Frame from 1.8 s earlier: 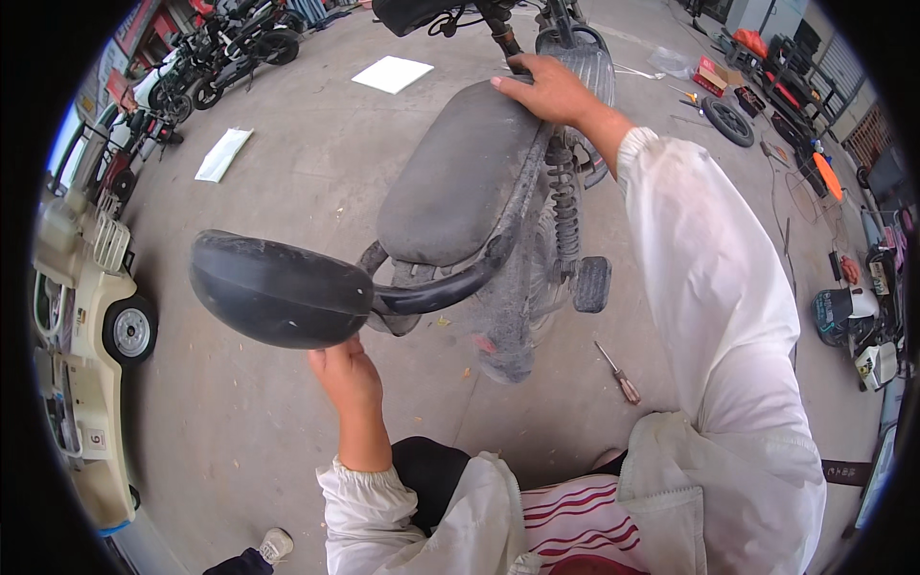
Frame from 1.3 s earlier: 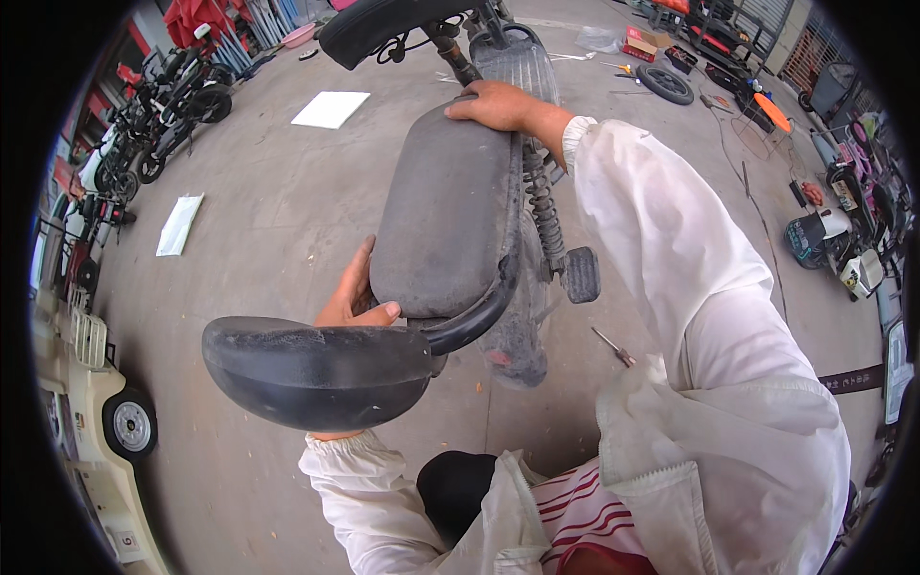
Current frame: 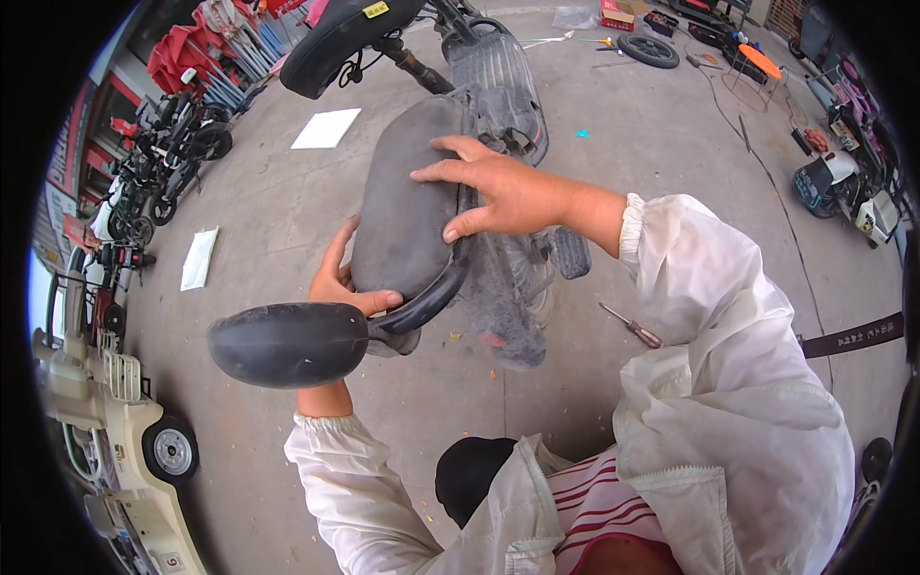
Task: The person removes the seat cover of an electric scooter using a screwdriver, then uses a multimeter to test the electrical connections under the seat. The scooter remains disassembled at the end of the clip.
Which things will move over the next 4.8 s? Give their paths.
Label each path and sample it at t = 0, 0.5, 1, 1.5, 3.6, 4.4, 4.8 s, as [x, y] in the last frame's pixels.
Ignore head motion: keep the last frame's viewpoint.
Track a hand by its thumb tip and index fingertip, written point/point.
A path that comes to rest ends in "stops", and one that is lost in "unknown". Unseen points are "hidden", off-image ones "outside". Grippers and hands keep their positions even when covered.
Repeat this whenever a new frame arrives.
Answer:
dusty gray oblong seat cushion: [410, 201] [409, 185] [407, 191] [412, 197] [411, 203] [328, 166] [376, 105]
left hand: [405, 294]/[359, 221] [399, 277]/[359, 222] [380, 285]/[350, 243] [380, 292]/[343, 259] [391, 311]/[388, 217] [260, 290]/[269, 217] [225, 254]/[273, 172]
right hand: [452, 237]/[420, 174] [431, 256]/[410, 181] [441, 258]/[421, 192] [425, 117]/[448, 89] [414, 114]/[440, 93] [415, 58]/[413, 63] [513, 42]/[499, 18]

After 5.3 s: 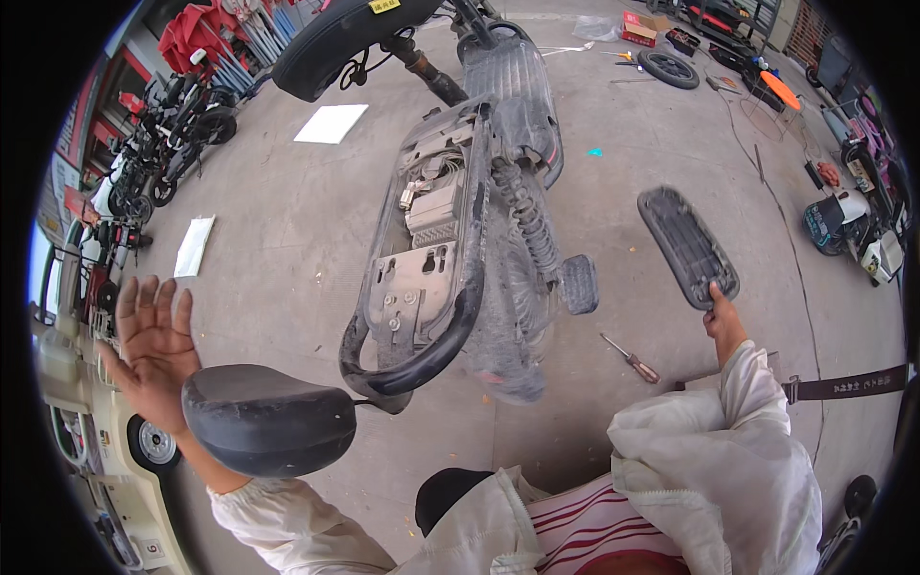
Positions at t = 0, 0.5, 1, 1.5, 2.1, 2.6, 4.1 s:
dusty gray oblong seat cushion: [687, 247] [668, 306] [651, 268] stops
left hand: [110, 350]/[144, 281] [97, 331]/[193, 279] [225, 318]/[271, 328] [276, 369]/[288, 329] [273, 364]/[284, 337] [278, 375]/[287, 348] [458, 222]/[444, 198]
right hand: [714, 278]/[712, 289] [693, 339]/[693, 348] [572, 166]/[570, 176] [489, 181]/[530, 167] [495, 185]/[532, 169] [437, 198]/[437, 147] [494, 140]/[492, 166]

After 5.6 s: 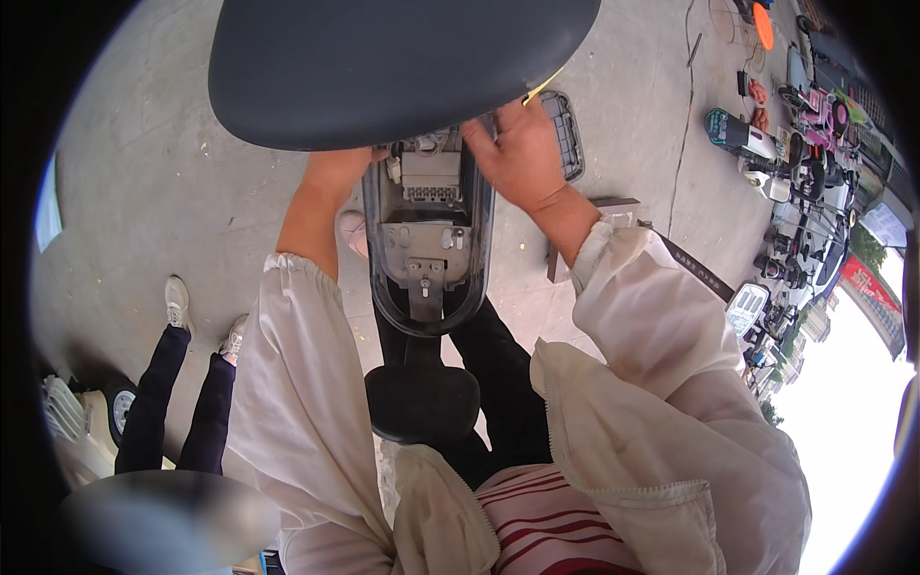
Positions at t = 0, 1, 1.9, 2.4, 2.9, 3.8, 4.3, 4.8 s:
gray finned controller box with wires: [431, 172] [431, 172] [431, 172] [435, 153] [425, 156] [400, 172] [367, 165] [358, 156]
left hand: [386, 116]/[389, 116] [394, 137]/[397, 135] [365, 137]/[368, 124] [460, 179]/[397, 156] [449, 186]/[388, 165] [402, 198]/[363, 147] [369, 200]/[345, 134] [347, 197]/[330, 128]
right hand: [457, 122]/[472, 98] [440, 174]/[431, 140] [486, 106]/[472, 116] [490, 95]/[477, 107] [491, 94]/[476, 107] [434, 184]/[427, 182] [400, 166]/[388, 168] [383, 168]/[381, 170]

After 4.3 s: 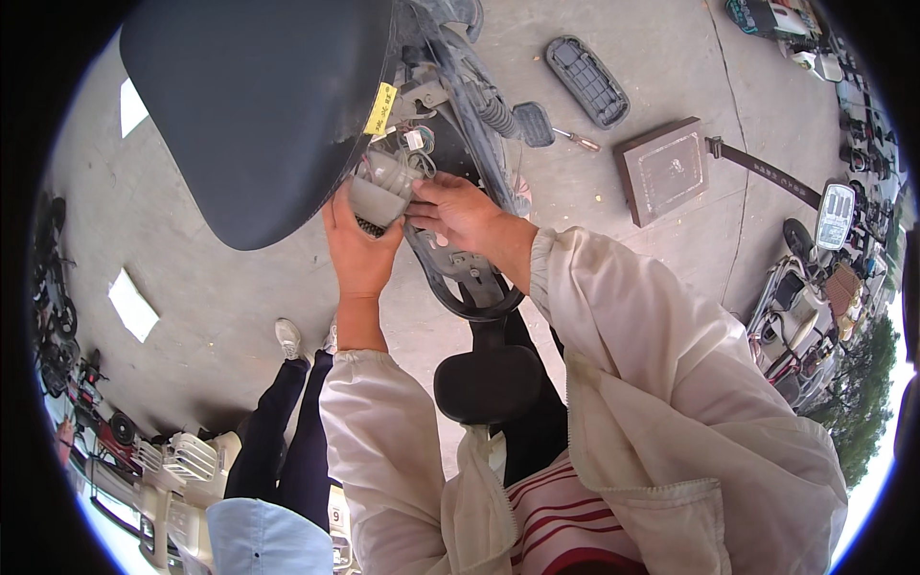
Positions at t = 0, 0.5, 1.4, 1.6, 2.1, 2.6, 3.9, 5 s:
left hand: [397, 219]/[350, 177] [382, 221]/[340, 174] [365, 230]/[333, 169] [369, 232]/[334, 174] [354, 182]/[319, 204] [348, 185]/[333, 191] [362, 196]/[341, 221] [332, 176]/[340, 207]
right hand: [412, 181]/[408, 184] [400, 187]/[402, 187] [398, 202]/[391, 197] [395, 203]/[395, 203] [390, 195]/[397, 194] [390, 199]/[397, 194] [386, 190]/[403, 194] [387, 182]/[404, 193]

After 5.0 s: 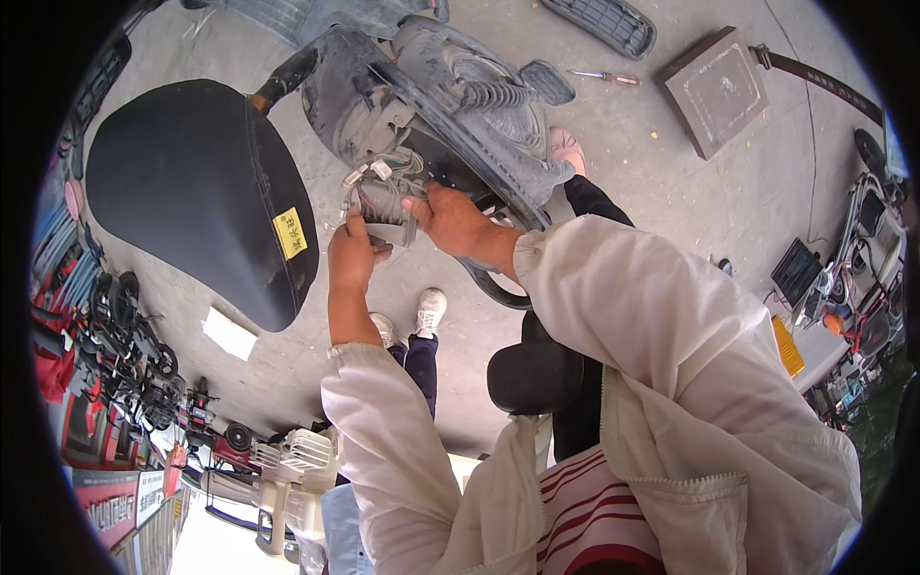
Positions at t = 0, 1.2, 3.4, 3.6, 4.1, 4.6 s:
left hand: [353, 207]/[375, 226] [507, 279]/[493, 269] [516, 428]/[515, 419] [480, 441]/[479, 433] [403, 457]/[404, 448] [317, 431]/[319, 421]
right hand: [400, 201]/[427, 200] [540, 267]/[525, 259] [737, 256]/[743, 235] [702, 301]/[711, 284] [665, 337]/[676, 325] [452, 340]/[451, 331]

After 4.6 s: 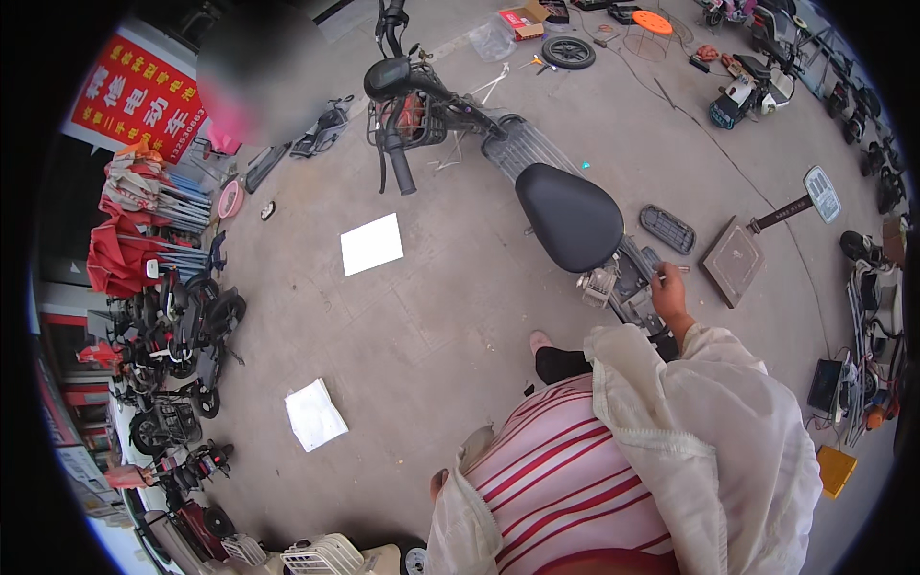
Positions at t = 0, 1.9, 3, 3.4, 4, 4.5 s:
left hand: [446, 469]/[445, 466] [283, 284]/[285, 286] [277, 230]/[280, 234] [282, 195]/[286, 198] [333, 102]/[338, 104] [406, 60]/[417, 63]
right hand: [654, 275]/[656, 268] [399, 166]/[393, 178] [370, 62]/[383, 58] [397, 30]/[414, 28] [435, 12]/[428, 24] [424, 20]/[423, 35]

